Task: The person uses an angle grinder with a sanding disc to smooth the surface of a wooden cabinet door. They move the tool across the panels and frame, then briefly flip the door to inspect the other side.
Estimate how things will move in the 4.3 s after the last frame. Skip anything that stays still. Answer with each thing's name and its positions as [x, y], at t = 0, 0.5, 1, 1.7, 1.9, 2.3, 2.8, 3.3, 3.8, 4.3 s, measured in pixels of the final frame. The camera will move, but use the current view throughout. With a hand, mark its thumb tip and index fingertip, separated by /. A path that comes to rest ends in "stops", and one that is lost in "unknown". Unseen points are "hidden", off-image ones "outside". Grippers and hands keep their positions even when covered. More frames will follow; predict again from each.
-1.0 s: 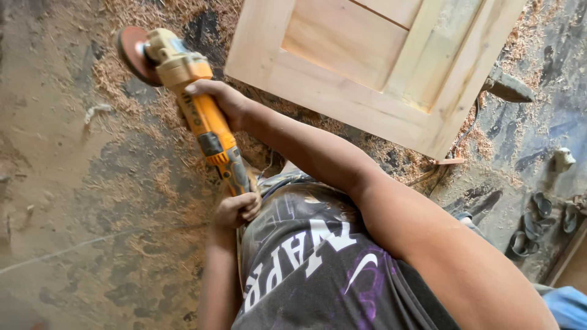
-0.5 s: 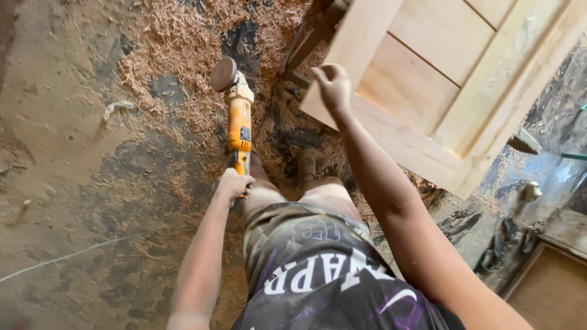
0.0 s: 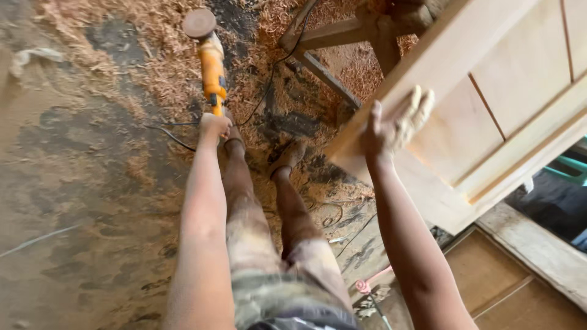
orange angle grinder with sanding disc: [211, 66] [176, 12] [178, 19] [176, 15] [176, 15] [176, 15] [176, 15] [176, 15] hidden hidden
wooden panel door: [491, 115] [468, 121] [442, 134] [491, 88] [508, 101] [455, 97] [461, 83] [413, 96] stops
left hand: [230, 123]/[227, 126] [200, 62]/[194, 62] [211, 63]/[200, 69] [243, 66]/[218, 54] [309, 52]/[280, 24] [467, 107]/[466, 66] [472, 226]/[475, 202] [466, 274]/[467, 257] [474, 241]/[476, 229] [533, 185]/[532, 178]
right hand: [378, 107]/[420, 94] [383, 104]/[420, 90] [371, 95]/[409, 83] [372, 106]/[412, 89] [378, 110]/[424, 95] [380, 113]/[420, 96] [509, 198]/[530, 191] [463, 240]/[484, 225] [487, 241]/[492, 233] [551, 233]/[551, 228]

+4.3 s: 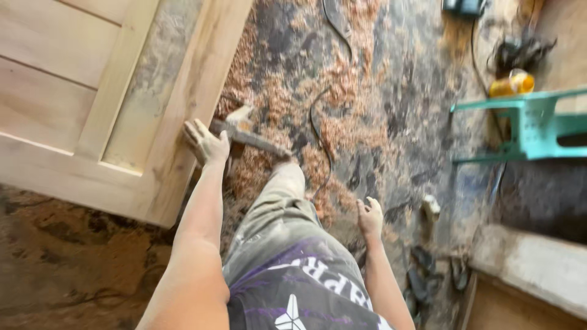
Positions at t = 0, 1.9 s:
wooden panel door: [92, 96] outside
left hand: [223, 132]/[191, 120] outside
right hand: [358, 197]/[368, 193] outside

